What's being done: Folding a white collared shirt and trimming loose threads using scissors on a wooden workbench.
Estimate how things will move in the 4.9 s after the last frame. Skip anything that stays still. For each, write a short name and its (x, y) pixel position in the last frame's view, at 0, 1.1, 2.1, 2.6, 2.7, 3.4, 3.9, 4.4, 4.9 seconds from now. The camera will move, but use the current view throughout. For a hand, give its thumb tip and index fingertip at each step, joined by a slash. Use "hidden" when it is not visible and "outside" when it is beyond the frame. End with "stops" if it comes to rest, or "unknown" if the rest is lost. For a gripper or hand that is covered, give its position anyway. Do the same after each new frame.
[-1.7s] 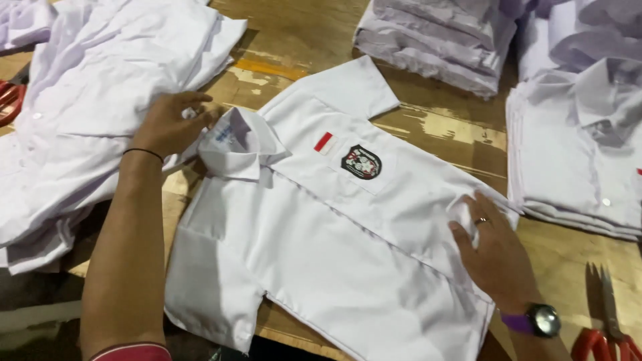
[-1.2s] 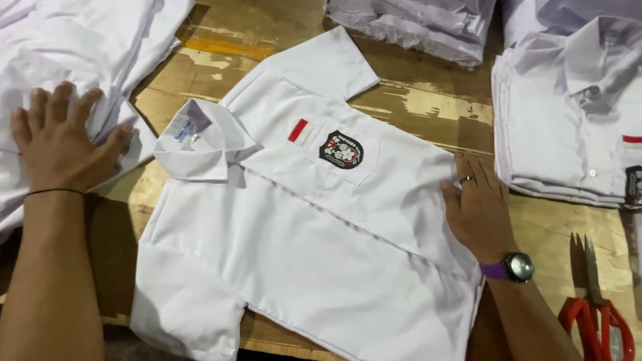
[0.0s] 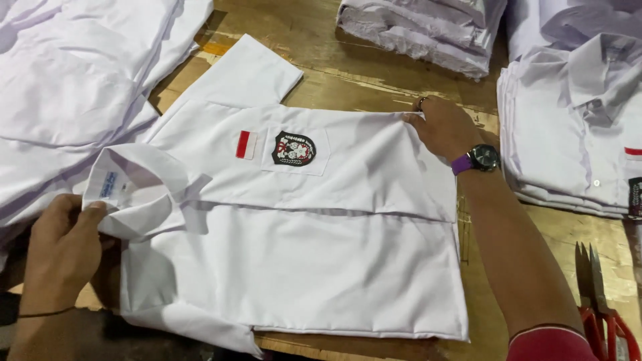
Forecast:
white collared shirt with badge: (286, 211) (332, 217) (345, 222) (339, 222) (340, 221) (335, 222) (335, 221) (344, 220) (344, 217)
left hand: (100, 203)/(104, 212) (300, 231)/(305, 177) (426, 297)/(411, 249) (347, 281)/(321, 235) (322, 269)/(292, 229) (299, 264)/(279, 221) (288, 252)/(254, 213) (225, 193)/(198, 195) (207, 175)/(199, 188)
right hand: (403, 114)/(418, 122) (424, 229)/(429, 192) (490, 236)/(493, 218) (476, 228)/(486, 211) (475, 231)/(485, 213) (478, 233)/(483, 215) (483, 234)/(477, 224) (489, 235)/(491, 211) (486, 222)/(490, 205)

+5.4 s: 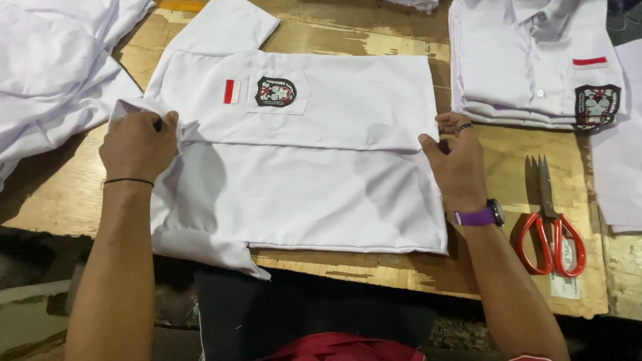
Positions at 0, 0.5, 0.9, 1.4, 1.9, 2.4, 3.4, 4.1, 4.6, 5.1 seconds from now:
white collared shirt with badge: (296, 147) (296, 142) (294, 144) (294, 145) (293, 146) (294, 148) (293, 148) (282, 159) (280, 152) (279, 154)
left hand: (171, 114)/(164, 143) (164, 112)/(160, 136) (163, 112)/(160, 144) (169, 114)/(159, 146) (170, 122)/(164, 146) (172, 122)/(159, 145) (183, 131)/(139, 109) (191, 214)/(179, 182) (175, 206)/(145, 185) (254, 191)/(238, 160)
right hand: (424, 136)/(436, 124) (430, 130)/(434, 127) (424, 145)/(433, 125) (428, 142)/(437, 131) (427, 135)/(440, 126) (431, 141)/(445, 127) (427, 149)/(446, 146) (354, 234)/(378, 195) (329, 214)/(351, 181) (267, 204)/(285, 174)

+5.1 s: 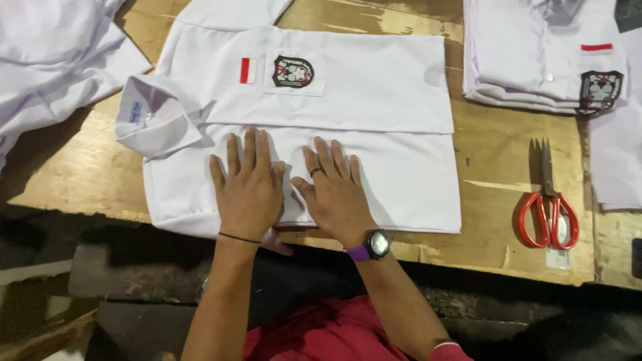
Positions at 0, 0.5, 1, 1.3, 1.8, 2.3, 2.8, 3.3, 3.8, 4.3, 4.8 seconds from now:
left hand: (281, 165)/(263, 134) (283, 165)/(263, 136) (288, 165)/(266, 137) (291, 158)/(268, 127) (290, 158)/(256, 128) (305, 180)/(284, 147) (189, 202)/(163, 171) (190, 256)/(186, 237) (205, 271)/(193, 251) (182, 300)/(198, 302) (131, 204)/(137, 192)
right hand: (292, 179)/(306, 149) (411, 162)/(440, 145) (410, 152)/(425, 130) (359, 164)/(378, 140) (422, 185)/(440, 161) (311, 199)/(324, 161) (401, 211)/(411, 177) (440, 238)/(446, 211) (443, 233)/(449, 212) (446, 229)/(447, 216) (438, 222)/(441, 204)

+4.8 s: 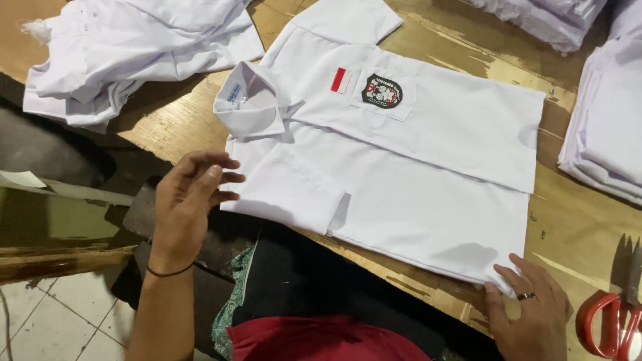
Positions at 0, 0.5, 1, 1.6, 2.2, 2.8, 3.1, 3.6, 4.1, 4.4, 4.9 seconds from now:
white collared shirt with badge: (373, 148) (374, 147) (373, 146) (374, 147) (374, 146) (379, 149) (380, 150) (381, 148) (384, 148) stops
red-handled scissors: (622, 306) (622, 306) (622, 306) (622, 306) (622, 306) (622, 306) (627, 299) (632, 304) (520, 295) (396, 262) (368, 246)
left hand: (219, 168)/(225, 159) (270, 212)/(257, 174) (273, 161)/(266, 155) (80, 233)/(39, 212) (244, 275)/(239, 266) (337, 201)/(335, 190) (336, 205)/(335, 197) (329, 199)/(332, 194) (327, 193)/(328, 187) (325, 192)/(326, 185) (322, 188)/(321, 186)
right hand: (491, 285)/(499, 267) (310, 250)/(312, 209) (310, 250)/(312, 211) (312, 253)/(313, 212) (391, 286)/(400, 242) (480, 287)/(487, 268) (592, 303)/(616, 294) (608, 320)/outside (503, 317)/(534, 287) (394, 297)/(411, 248) (369, 276)/(382, 233)

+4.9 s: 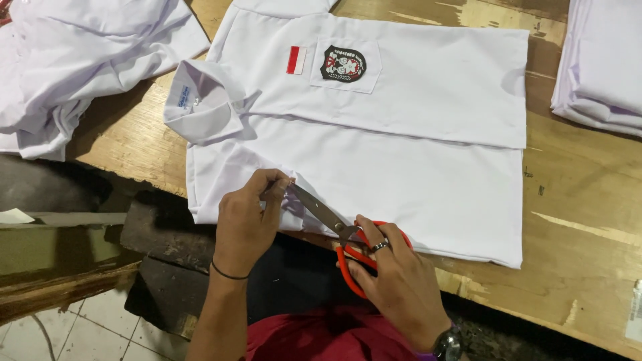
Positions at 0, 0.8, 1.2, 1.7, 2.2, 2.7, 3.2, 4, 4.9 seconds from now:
red-handled scissors: (346, 234) (342, 230) (340, 228) (338, 227) (349, 218) (379, 193) (523, 188) (575, 199) (575, 199)
left hand: (282, 183)/(284, 180) (287, 185)/(287, 183) (287, 187)/(288, 181) (286, 190)/(291, 184) (278, 183)/(278, 180) (318, 259)/(341, 246) (304, 190)/(299, 177) (308, 234)/(318, 224) (228, 254)/(234, 243)
right hand: (352, 265)/(359, 218) (346, 257)/(357, 216) (345, 256)/(357, 215) (342, 252)/(354, 212) (353, 247)/(364, 206) (381, 219)/(394, 177) (518, 218)/(550, 184) (376, 200)/(380, 179) (375, 217)/(370, 197)

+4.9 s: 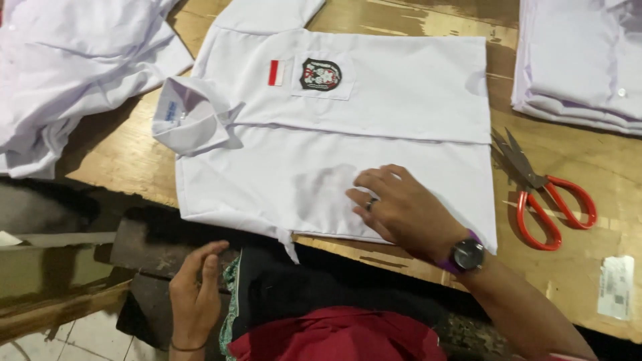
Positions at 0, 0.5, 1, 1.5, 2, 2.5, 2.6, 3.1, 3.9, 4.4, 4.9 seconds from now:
white collared shirt with badge: (329, 130) (321, 134) (321, 145) (327, 145) (340, 146) (318, 147) (316, 142) (313, 136) (323, 145) (344, 161) (339, 151)
left hand: (217, 258)/(223, 247) (240, 271)/(246, 259) (220, 292)/(224, 287) (206, 129)/(189, 114) (240, 92)/(216, 74) (244, 51)/(216, 35) (256, 36)/(228, 21) (301, 10)/outside (451, 269)/(465, 216) (314, 126)/(298, 82) (239, 48)/(220, 34)
right hand: (354, 211)/(348, 193) (437, 262)/(437, 231) (443, 274)/(441, 247) (448, 164)/(455, 137) (458, 180)/(467, 151) (415, 220)/(437, 180) (407, 234)/(432, 194) (422, 240)/(429, 241) (508, 198)/(534, 167) (447, 109)/(455, 81) (418, 89)/(438, 69)

